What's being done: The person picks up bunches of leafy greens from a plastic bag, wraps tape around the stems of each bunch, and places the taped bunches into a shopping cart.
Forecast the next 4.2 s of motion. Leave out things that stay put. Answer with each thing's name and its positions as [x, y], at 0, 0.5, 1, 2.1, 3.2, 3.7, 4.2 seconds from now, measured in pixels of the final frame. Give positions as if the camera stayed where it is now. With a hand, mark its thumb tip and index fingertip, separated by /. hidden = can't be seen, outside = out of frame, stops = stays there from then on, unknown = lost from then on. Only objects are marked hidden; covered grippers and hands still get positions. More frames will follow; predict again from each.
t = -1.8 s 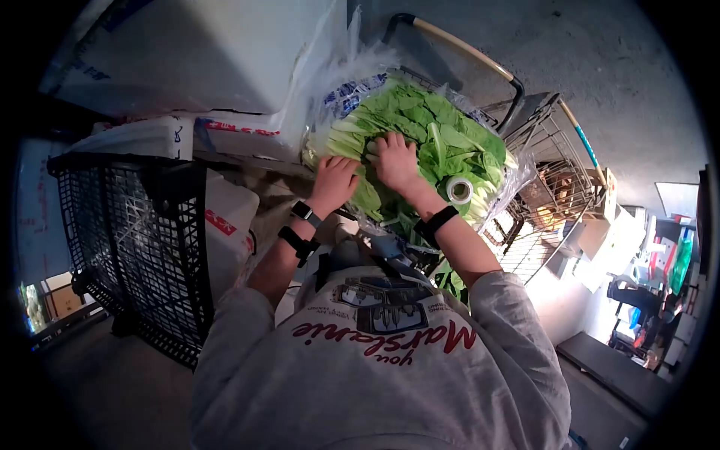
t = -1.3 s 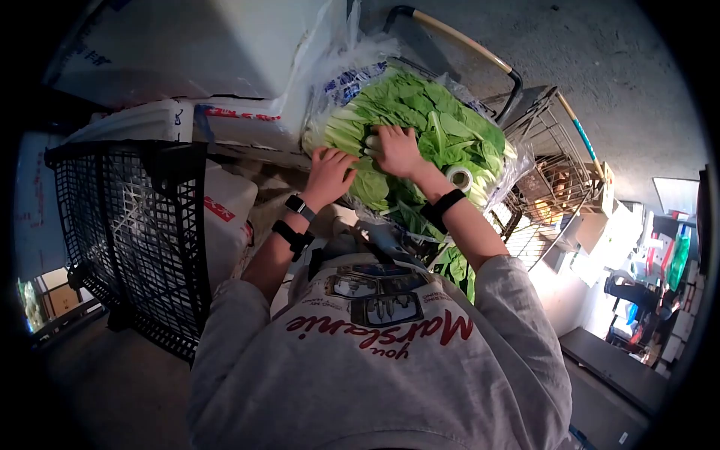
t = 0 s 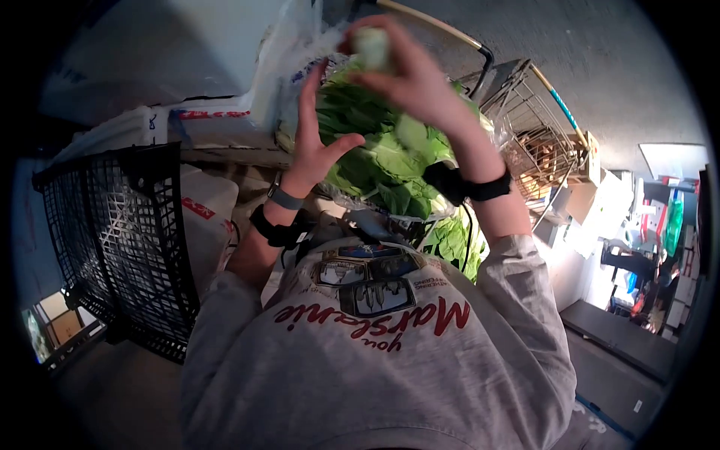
bunch of leafy greens: [396, 99] [303, 142] [307, 189] [336, 201] [330, 197] [315, 202] [320, 190]
roll of clear tape: [439, 158] [443, 167] [445, 127] [333, 125] stops
left hand: [361, 119]/[325, 67] [264, 102]/[272, 92] [255, 139]/[274, 136] [313, 145]/[328, 142] [347, 160]/[344, 147] [319, 163]/[317, 154] [314, 148]/[314, 136]
right hand: [352, 71]/[352, 34] [433, 173]/[443, 146] [436, 139]/[454, 106] [409, 128]/[416, 116] [362, 152]/[357, 136] [385, 145]/[381, 125] [498, 133]/[507, 93]

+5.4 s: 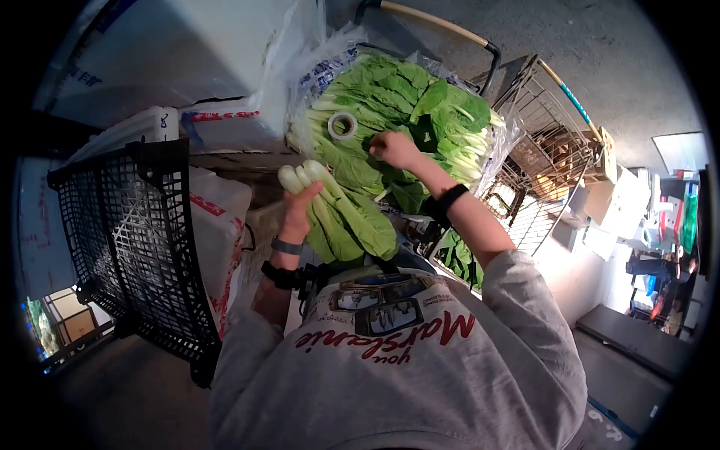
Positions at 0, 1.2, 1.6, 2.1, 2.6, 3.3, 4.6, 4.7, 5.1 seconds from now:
bunch of leafy greens: [335, 211] [337, 214] [335, 214] [339, 207] [387, 217] [380, 215] [378, 182] stops
left hand: [321, 183]/[320, 165] [313, 180]/[320, 156] [324, 173]/[309, 149] [322, 171]/[323, 150] [367, 179]/[359, 153] [360, 182]/[350, 154] [344, 121]/[363, 122] [364, 132]/[375, 127] [390, 155]/[371, 128]
right hand: [374, 142]/[373, 136] [349, 157]/[345, 135] [330, 178]/[331, 145] [464, 141]/[464, 126] [479, 181]/[482, 166] [498, 159]/[494, 150] [374, 149]/[380, 115] [379, 147]/[386, 116] [388, 124]/[397, 111]

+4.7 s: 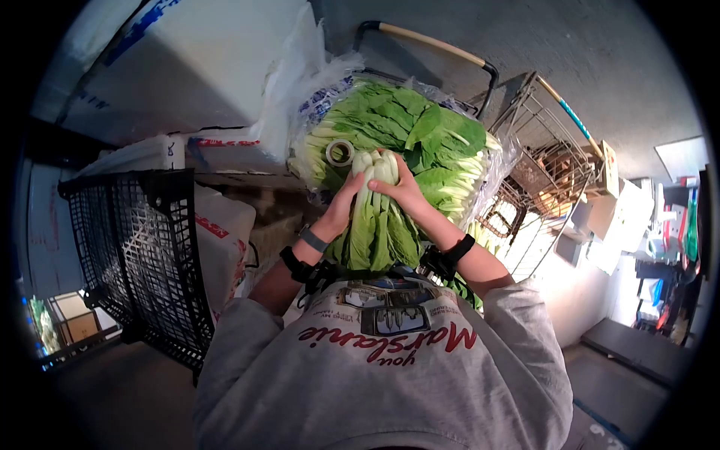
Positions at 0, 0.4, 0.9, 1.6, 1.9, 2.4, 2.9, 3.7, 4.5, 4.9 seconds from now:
bunch of leafy greens: [377, 210] [374, 211] [377, 211] [371, 201] [381, 206] [368, 199] [354, 219] [377, 226] [377, 220] [369, 216]
left hand: [358, 163]/[371, 157] [384, 185]/[367, 158] [382, 179]/[372, 161] [367, 175]/[369, 164] [372, 174]/[378, 167] [353, 167]/[370, 156] [327, 190]/[338, 172] [358, 196]/[368, 171] [381, 203]/[352, 166] [365, 190]/[353, 163]
right hand: [372, 178]/[381, 146] [381, 156]/[393, 141] [385, 159]/[387, 145] [384, 152]/[387, 155] [390, 162]/[385, 157] [480, 195]/[483, 182] [478, 180]/[483, 175] [518, 195]/[521, 190] [391, 153]/[380, 140] [360, 176]/[369, 146]

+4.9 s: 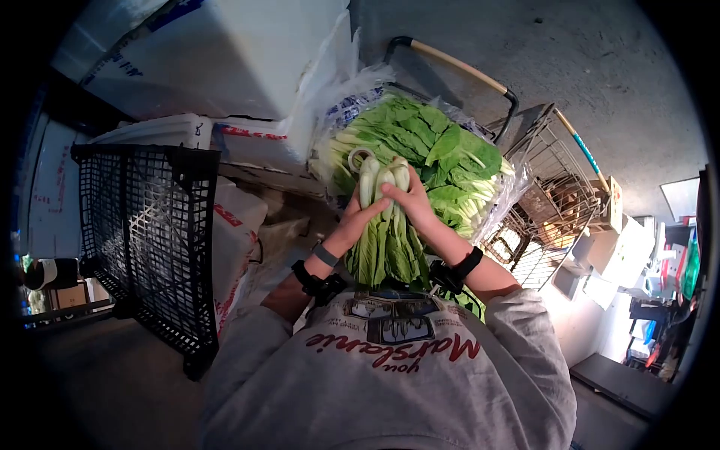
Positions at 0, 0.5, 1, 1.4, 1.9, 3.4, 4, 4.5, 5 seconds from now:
bunch of leafy greens: [385, 223] [379, 215] [375, 212] [374, 211] [351, 212] [364, 226] [369, 226] [367, 219] [360, 212]
roll of clear tape: [360, 159] [360, 159] [360, 159] [360, 159] [360, 159] hidden hidden [400, 200] [411, 195]
left hand: [385, 197]/[374, 170] [364, 160]/[373, 161] [375, 188]/[370, 174] [387, 196]/[375, 171] [341, 195]/[351, 186] [357, 210]/[367, 191] [376, 210]/[376, 190] [361, 201]/[367, 189] [342, 190]/[355, 186]
right hand: [382, 183]/[392, 155] [370, 174]/[400, 156] [372, 173]/[389, 149] [385, 153]/[385, 149] [363, 191]/[361, 174] [394, 203]/[396, 198] [398, 206]/[403, 205] [399, 206]/[400, 195] [417, 195]/[418, 185]

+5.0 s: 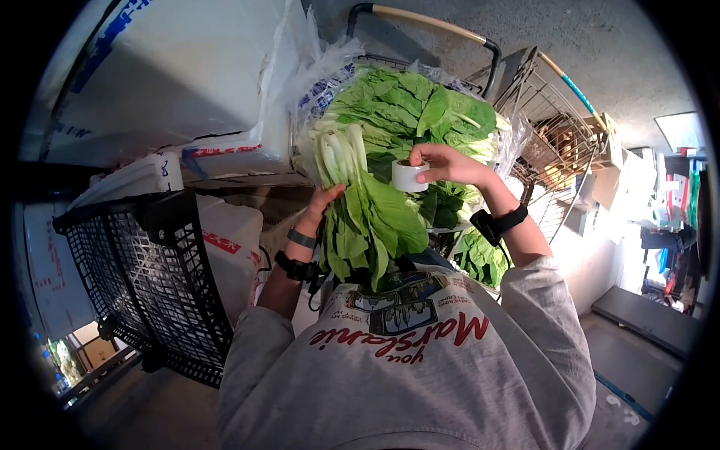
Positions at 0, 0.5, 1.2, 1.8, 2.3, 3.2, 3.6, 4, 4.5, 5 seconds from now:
bunch of leafy greens: [359, 202] [372, 201] [396, 215] [415, 224] [416, 233] [378, 224] [413, 230] [419, 236] [412, 241] [389, 236]
roll of clear tape: [409, 175] [409, 175] [399, 187] [386, 170] [388, 190] [423, 208] [399, 191] [407, 198] [391, 198] [423, 208]
left hand: [334, 185]/[347, 175] [373, 179]/[374, 161] [408, 174]/[412, 157] [434, 217]/[431, 176] [431, 241]/[433, 202] [386, 206]/[384, 184] [415, 215]/[412, 180] [421, 245]/[425, 221] [412, 260]/[419, 223] [381, 252]/[382, 216]
right hand: [418, 178]/[416, 166] [424, 162]/[416, 166] [397, 189]/[405, 174] [382, 168]/[374, 150] [413, 191]/[372, 189] [439, 216]/[411, 189] [414, 194]/[387, 183] [413, 201]/[390, 197] [410, 188]/[378, 197] [427, 219]/[397, 195]

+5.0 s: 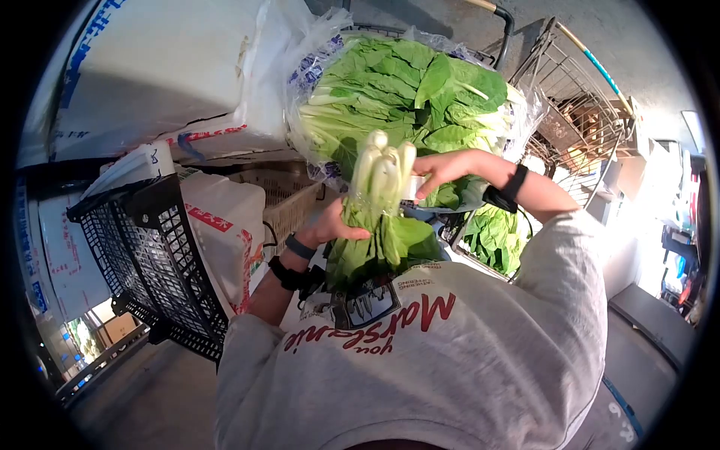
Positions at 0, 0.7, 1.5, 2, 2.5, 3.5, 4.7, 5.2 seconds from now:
bunch of leafy greens: [378, 216] [388, 208] [363, 196] [377, 210] [367, 218] [363, 197] [392, 168] [365, 187]
roll of clear tape: [414, 187] [386, 159] [387, 161] [388, 162] [375, 166] [412, 161] hidden hidden
left hand: [368, 233]/[373, 194] [385, 223]/[387, 173] [355, 217]/[358, 163] [381, 204]/[382, 164] [361, 233]/[372, 184] [355, 218]/[358, 167] [383, 137]/[402, 142] [342, 167]/[380, 147]
right hand: [419, 199]/[390, 171] [394, 151]/[374, 154] [406, 172]/[385, 146] [408, 175]/[382, 159] [404, 165]/[369, 156] [406, 163]/[383, 138] [412, 146]/[410, 137] [447, 127]/[451, 127]

